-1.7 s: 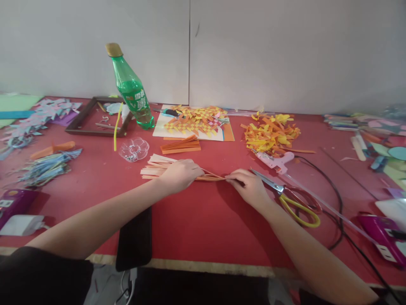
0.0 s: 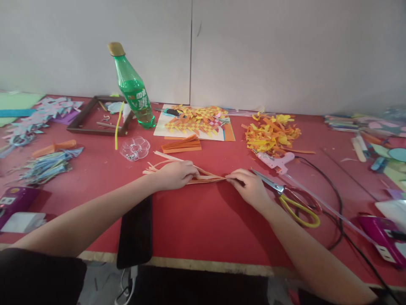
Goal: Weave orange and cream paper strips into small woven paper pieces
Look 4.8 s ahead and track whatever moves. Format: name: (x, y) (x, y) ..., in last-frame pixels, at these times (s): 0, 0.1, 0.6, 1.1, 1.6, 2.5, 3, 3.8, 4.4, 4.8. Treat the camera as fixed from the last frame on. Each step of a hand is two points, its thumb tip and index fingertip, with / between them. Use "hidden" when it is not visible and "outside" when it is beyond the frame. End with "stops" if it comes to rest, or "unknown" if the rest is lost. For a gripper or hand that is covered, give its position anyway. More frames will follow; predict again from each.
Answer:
left hand: (191, 175)/(198, 178) (193, 176)/(198, 179) (189, 174)/(196, 174) (182, 171)/(182, 174) (204, 174)/(206, 175) (209, 177)/(212, 176) (203, 179)/(208, 182) (218, 179)/(218, 177) (184, 167)/(186, 166) (168, 165)/(174, 164)

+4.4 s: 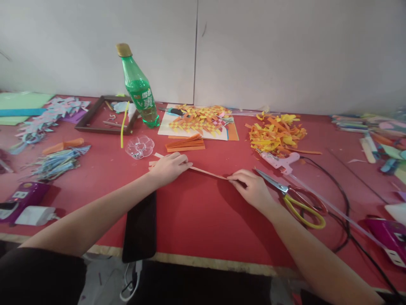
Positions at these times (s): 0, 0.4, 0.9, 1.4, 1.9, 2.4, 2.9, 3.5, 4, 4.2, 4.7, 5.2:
left hand: (188, 165)/(189, 165) (172, 163)/(178, 163) (177, 173)/(182, 163) (222, 183)/(222, 173) (223, 178)/(221, 177) (223, 177)/(221, 177) (222, 177)/(222, 176) (220, 177)/(224, 176) (220, 177)/(221, 177) (220, 177)/(222, 178) (212, 172)/(213, 174) (179, 169)/(183, 168)
right hand: (233, 179)/(228, 181) (233, 179)/(229, 181) (234, 178)/(230, 180) (237, 180)/(230, 177) (239, 183)/(231, 175) (240, 183)/(231, 175) (237, 179)/(231, 175) (236, 179)/(230, 175) (233, 179)/(229, 176) (233, 179)/(228, 176) (235, 177)/(234, 179) (237, 176)/(237, 179)

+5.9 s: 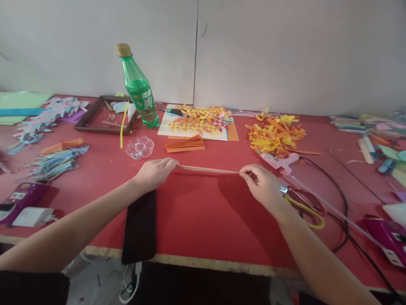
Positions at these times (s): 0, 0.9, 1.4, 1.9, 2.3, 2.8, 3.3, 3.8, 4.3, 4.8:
bundle of long orange and cream paper strips: (198, 169) (184, 214) (182, 214) (181, 212) stops
left hand: (166, 168)/(175, 167) (218, 172)/(214, 175) (212, 170)/(209, 169) (206, 165)/(202, 165) stops
right hand: (243, 173)/(241, 174) (226, 173)/(221, 178) (213, 165)/(212, 163) (210, 160)/(209, 158) (210, 164)/(211, 162) (213, 167)/(210, 154) (213, 169)/(208, 155) (215, 171)/(209, 155) (216, 172)/(208, 155) (217, 170)/(211, 152)

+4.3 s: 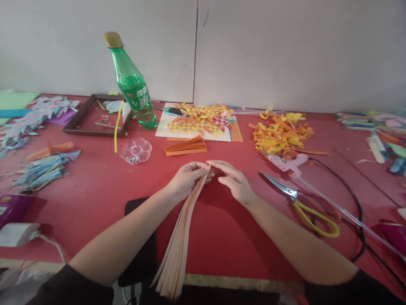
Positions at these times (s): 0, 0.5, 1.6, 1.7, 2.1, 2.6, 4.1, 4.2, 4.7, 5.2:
bundle of long orange and cream paper strips: (183, 220) (183, 222) (185, 220) (185, 220) (184, 221) (185, 223) (236, 177) stops
left hand: (209, 167)/(207, 169) (212, 169)/(207, 170) (221, 178)/(213, 178) (221, 179)/(213, 178) (219, 174)/(211, 175) (220, 174)/(217, 184) (216, 187)/(215, 205) (216, 189)/(214, 204) (220, 193)/(215, 209) (217, 189)/(216, 207)
right hand: (220, 177)/(212, 158) (221, 175)/(214, 155) (221, 178)/(219, 169) (222, 177)/(220, 170) (221, 176)/(217, 175) (219, 170)/(218, 171) (278, 143)/(279, 144) (278, 143)/(279, 143) (275, 140)/(277, 140) (274, 138)/(277, 139)

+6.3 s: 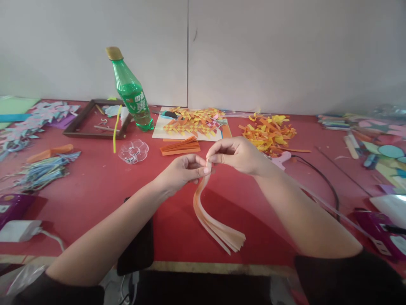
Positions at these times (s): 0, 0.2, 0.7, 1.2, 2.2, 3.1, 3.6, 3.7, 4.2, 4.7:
bundle of long orange and cream paper strips: (200, 212) (201, 207) (199, 185) (199, 171) (189, 170) (204, 233) (186, 217) (187, 214) (184, 210) (183, 209)
left hand: (213, 171)/(204, 169) (205, 161)/(197, 161) (185, 149)/(178, 154) (173, 151)/(167, 156) (148, 158)/(144, 160) (175, 206)/(184, 199) (206, 167)/(206, 168) (206, 166)/(204, 167) (203, 162)/(201, 163) (200, 155)/(198, 158)
right hand: (208, 158)/(209, 159) (207, 159)/(207, 150) (195, 183)/(202, 182) (206, 182)/(212, 180) (233, 186)/(233, 185) (231, 184)/(228, 180) (211, 166)/(206, 161) (209, 165)/(205, 158) (206, 156)/(207, 153) (205, 156)/(205, 145)

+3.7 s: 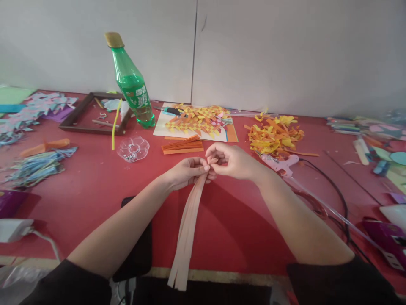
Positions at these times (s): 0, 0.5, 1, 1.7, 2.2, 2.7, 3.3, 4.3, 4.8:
bundle of long orange and cream paper strips: (188, 219) (185, 214) (184, 212) (185, 212) (184, 214) (178, 216) (202, 177) (219, 176) (219, 176)
left hand: (210, 167)/(207, 168) (207, 163)/(204, 164) (204, 156)/(202, 159) (206, 157)/(202, 160) (207, 160)/(203, 161) (208, 159)/(205, 168) (210, 168)/(210, 182) (205, 185)/(206, 202) (204, 184)/(204, 201)
right hand: (213, 166)/(209, 159) (210, 157)/(211, 153) (209, 157)/(209, 145) (212, 167)/(208, 148) (212, 162)/(206, 154) (212, 163)/(208, 162) (242, 143)/(242, 140) unknown

